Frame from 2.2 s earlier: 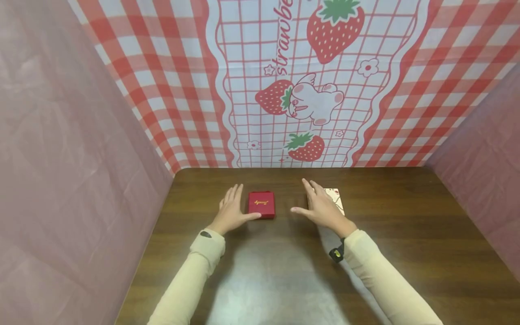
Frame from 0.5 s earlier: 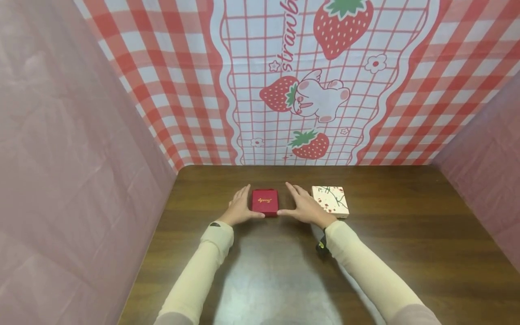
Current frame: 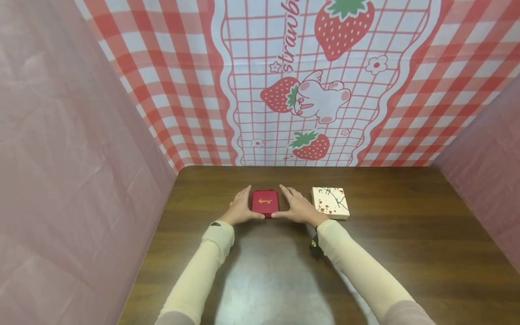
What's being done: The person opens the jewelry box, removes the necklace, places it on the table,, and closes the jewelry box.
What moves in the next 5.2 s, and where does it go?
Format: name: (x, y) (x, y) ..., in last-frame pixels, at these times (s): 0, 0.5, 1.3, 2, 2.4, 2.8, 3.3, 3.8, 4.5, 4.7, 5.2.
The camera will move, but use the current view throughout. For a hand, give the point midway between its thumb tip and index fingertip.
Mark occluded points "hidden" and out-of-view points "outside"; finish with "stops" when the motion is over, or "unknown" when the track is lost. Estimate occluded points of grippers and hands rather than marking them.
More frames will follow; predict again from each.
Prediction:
red jewelry box lid with gold lettering: (265, 201) (265, 201) (265, 201) (265, 202) (265, 203) (266, 204) (267, 206) (269, 206) (271, 206) (272, 208) (274, 209)
red jewelry box base: (265, 206) (265, 206) (265, 206) (265, 207) (266, 207) (266, 209) (267, 210) (269, 211) (271, 211) (272, 212) (274, 214)
left hand: (263, 200) (263, 200) (264, 202) (263, 203) (264, 204) (264, 206) (266, 207) (268, 206) (269, 207) stops
right hand: (281, 199) (277, 200) (274, 202) (274, 203) (274, 205) (274, 206) (276, 208) (277, 207) (278, 207) (280, 209) (282, 211)

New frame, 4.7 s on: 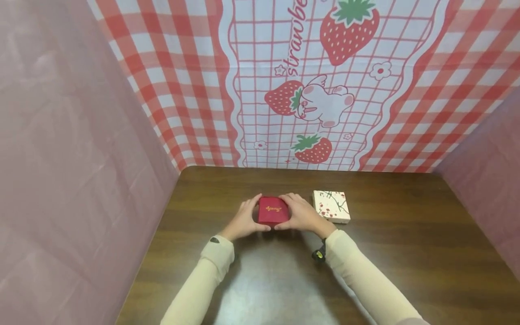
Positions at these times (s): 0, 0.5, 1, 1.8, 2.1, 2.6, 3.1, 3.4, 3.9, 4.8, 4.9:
red jewelry box lid with gold lettering: (273, 209) (275, 211) (276, 210) (276, 211) (276, 212) (275, 211) (276, 210) (276, 210) (278, 210) (283, 206) (283, 206)

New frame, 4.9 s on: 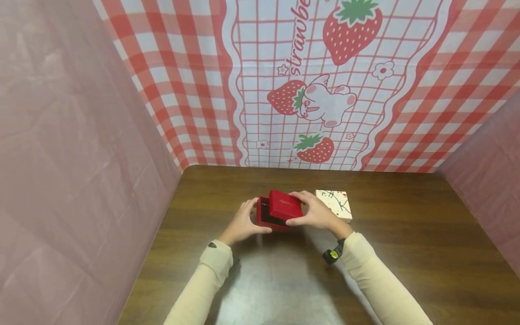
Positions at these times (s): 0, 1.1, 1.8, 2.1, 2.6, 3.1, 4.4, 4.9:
red jewelry box lid with gold lettering: (285, 205) (293, 206) (300, 210) (301, 215) (302, 222) (305, 228) (306, 249) (306, 251)
right hand: (292, 208) (300, 210) (306, 214) (307, 217) (309, 224) (311, 229) (313, 250) (312, 252)

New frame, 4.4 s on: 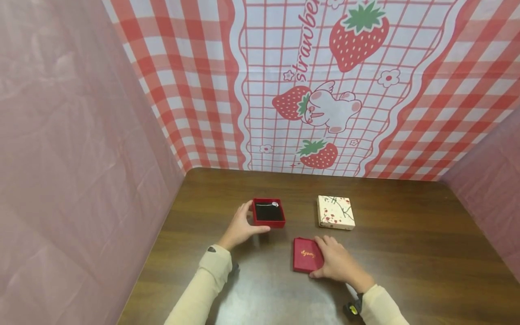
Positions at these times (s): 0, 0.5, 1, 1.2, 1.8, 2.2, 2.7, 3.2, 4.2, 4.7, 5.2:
right hand: (315, 255) (314, 258) (313, 249) (311, 243) (303, 225) (298, 215) (292, 210) (287, 209) (285, 212) (282, 210) (281, 208)

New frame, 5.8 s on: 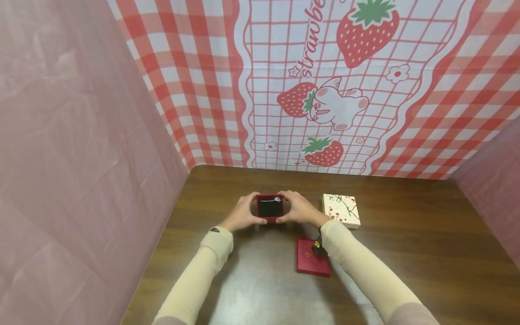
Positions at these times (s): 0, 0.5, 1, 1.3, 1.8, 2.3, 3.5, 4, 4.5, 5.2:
right hand: (281, 207) (280, 208) (279, 210) (279, 211) (278, 205) (277, 203) stops

